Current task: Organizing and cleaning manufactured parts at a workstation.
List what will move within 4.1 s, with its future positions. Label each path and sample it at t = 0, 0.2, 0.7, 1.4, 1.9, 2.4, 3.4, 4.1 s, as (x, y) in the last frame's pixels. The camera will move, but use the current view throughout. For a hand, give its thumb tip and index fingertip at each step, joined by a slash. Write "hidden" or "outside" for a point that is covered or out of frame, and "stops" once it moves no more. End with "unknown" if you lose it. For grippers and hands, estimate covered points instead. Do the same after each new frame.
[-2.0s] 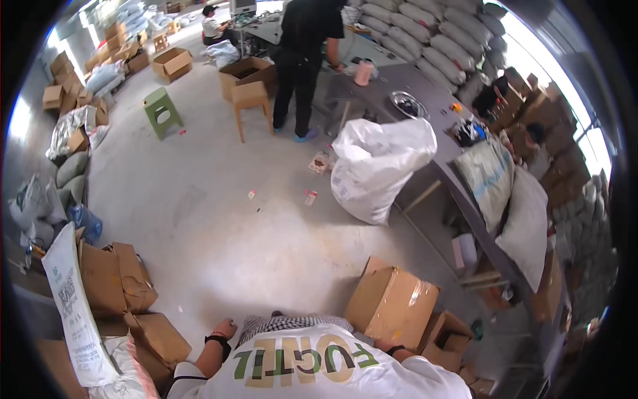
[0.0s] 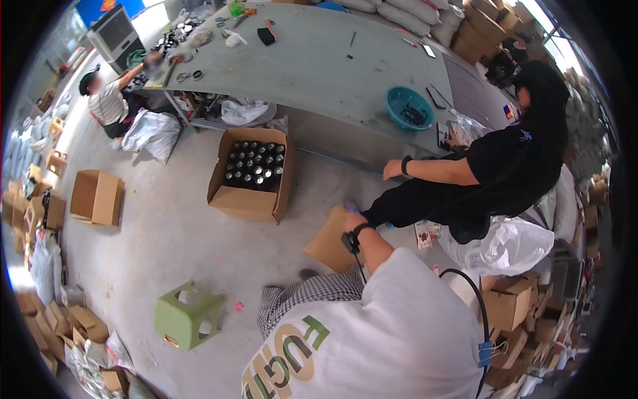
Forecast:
tan plastic stool: (332, 242) (327, 239) (346, 227) (346, 227) (346, 227) hidden hidden hidden
thin metal ring: (183, 77) (183, 77) (183, 77) (183, 77) (183, 77) (197, 61) hidden (252, 19)
steel strainer cup with black rim: (197, 75) (197, 75) (197, 75) (197, 75) (197, 75) (198, 60) (203, 46) (205, 47)
left hand: (258, 359)/(254, 359) (225, 345)/(222, 345) (132, 250)/(132, 251) (128, 203)/(129, 204) (117, 123)/(118, 125) (124, 147)/(123, 151) (135, 115)/(134, 119) (141, 106)/(140, 109)
right hand: (344, 219)/(344, 218) (341, 192)/(345, 191) (288, 196)/(305, 189) (217, 112)/(228, 109) (190, 86)/(196, 84) (201, 64)/(203, 66) (207, 48)/(215, 44) (241, 41)/(239, 45)

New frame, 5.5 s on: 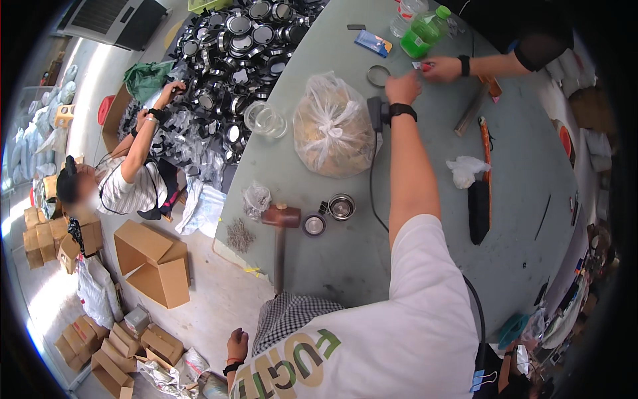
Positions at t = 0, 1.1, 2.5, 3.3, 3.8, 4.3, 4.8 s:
small blue box: (373, 43) (367, 46) (228, 305) (246, 286) (243, 318) (251, 309) (247, 310)
small white glue tube: (422, 66) (422, 66) (422, 66) (422, 66) (428, 66) (419, 105) (342, 209)
left hand: (244, 335)/(240, 331) (242, 326)/(243, 329) (213, 297)/(236, 273) (243, 289)/(229, 277) (241, 320)/(235, 315) (250, 319)/(243, 316) (248, 321)/(242, 318)
right hand: (392, 79)/(399, 77) (368, 69)/(381, 51) (250, 266)/(243, 274) (423, 95)/(429, 90) (425, 75)/(427, 70) (411, 110)/(418, 113) (345, 210)/(353, 199)

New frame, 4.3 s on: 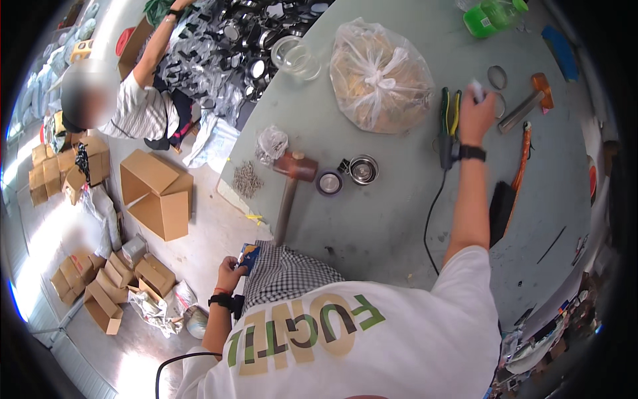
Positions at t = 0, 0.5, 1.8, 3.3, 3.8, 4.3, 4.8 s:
steel strainer cup with black rim: (363, 170) (360, 173) (370, 174) (487, 342) (452, 338) (396, 230) (508, 194)
small blue box: (247, 258) (244, 257) (239, 257) (212, 204) (214, 212) (216, 239) (227, 259)
small white glue tube: (477, 92) (368, 173) (423, 143) (483, 347) (432, 328) (410, 271) (382, 213)
left hand: (244, 268)/(239, 264) (242, 269)/(237, 266) (238, 269)/(233, 266) (212, 216)/(212, 210) (212, 225)/(211, 212) (214, 251)/(212, 239) (226, 272)/(223, 261)
right hand: (465, 92)/(471, 98) (368, 175)/(379, 166) (417, 137)/(422, 139) (484, 339)/(480, 335) (457, 313)/(453, 305) (403, 215)/(394, 215) (495, 180)/(482, 178)

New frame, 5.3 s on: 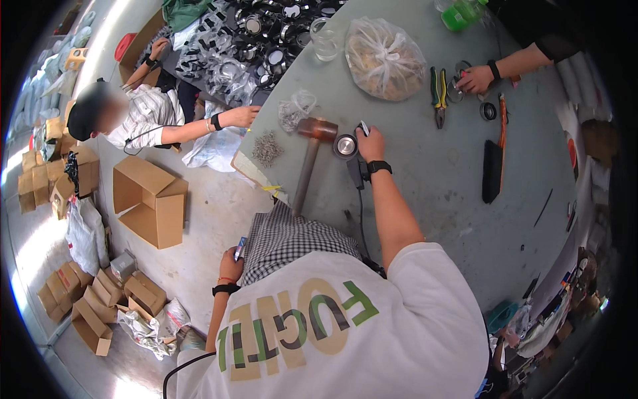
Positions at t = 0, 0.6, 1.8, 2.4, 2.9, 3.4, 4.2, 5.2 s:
small blue box: (240, 248) (241, 247) (239, 237) (254, 222) (337, 158) stops
small white glue tube: (364, 129) (358, 138) (363, 129) (328, 158) (374, 179) (354, 132) (357, 87) (352, 91)
round steel lid with dark rim: (346, 146) (364, 140) (318, 89) stops
left hand: (240, 260)/(237, 249) (240, 259)/(237, 248) (241, 245)/(236, 236) (257, 231)/(253, 223) (330, 168)/(323, 156) (270, 151)/(279, 148) (223, 101)/(240, 101) (235, 71)/(241, 75)
right hand: (358, 130)/(368, 132) (351, 145)/(365, 142) (358, 129)/(366, 130) (333, 162)/(339, 159) (365, 176)/(367, 183) (347, 129)/(348, 130) (351, 83)/(350, 70) (349, 84)/(350, 73)

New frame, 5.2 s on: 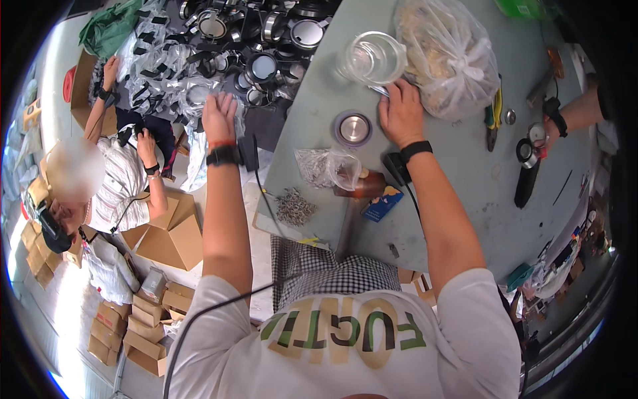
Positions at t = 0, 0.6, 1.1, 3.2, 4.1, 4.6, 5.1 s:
small blue box: (383, 202) (383, 202) (381, 204) (356, 229) stops
small white glue tube: (379, 90) (373, 95) (396, 193) (378, 204) stops
small shiny metal cap: (509, 117) (509, 117) (509, 117) (509, 117) (489, 96) (508, 52) (508, 52)
orange hand brush with black bristles: (528, 180) (528, 180) (528, 180) (528, 180) (528, 180) (528, 180) (527, 193)
left hand: (209, 99)/(217, 95) (296, 264)/(289, 253) (285, 294)/(277, 286) (293, 291)/(287, 284) (304, 286)/(297, 281) (292, 288)/(285, 282) (284, 272)/(278, 265)
right hand: (386, 99)/(387, 84) (383, 98)/(386, 89) (378, 195)/(404, 181) (485, 108)/(486, 103) (504, 99)/(497, 93) (530, 107)/(540, 114) (507, 184)/(511, 184)

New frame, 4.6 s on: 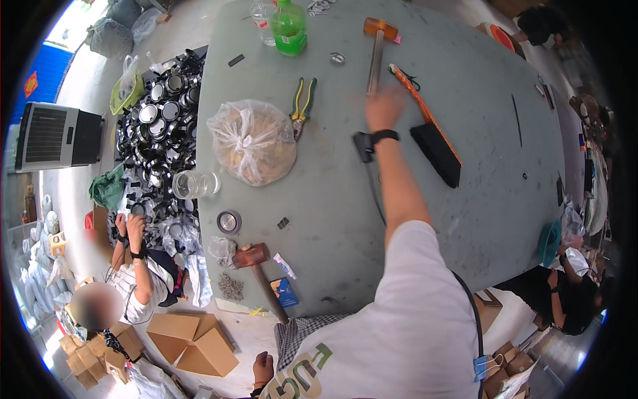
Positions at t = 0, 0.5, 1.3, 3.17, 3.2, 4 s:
orange hand brush with black bristles: (429, 132) (434, 165) (310, 214) (433, 310) (438, 310) (383, 361)
left hand: (269, 357)/(266, 354) (256, 343)/(253, 339) (320, 303)/(314, 278) (271, 312)/(272, 298) (273, 309)/(274, 295) (326, 266)/(336, 250)
right hand: (380, 94)/(396, 89) (430, 177)/(438, 173) (302, 251)/(302, 240) (417, 331)/(419, 327) (420, 331)/(421, 328) (376, 361)/(371, 361)

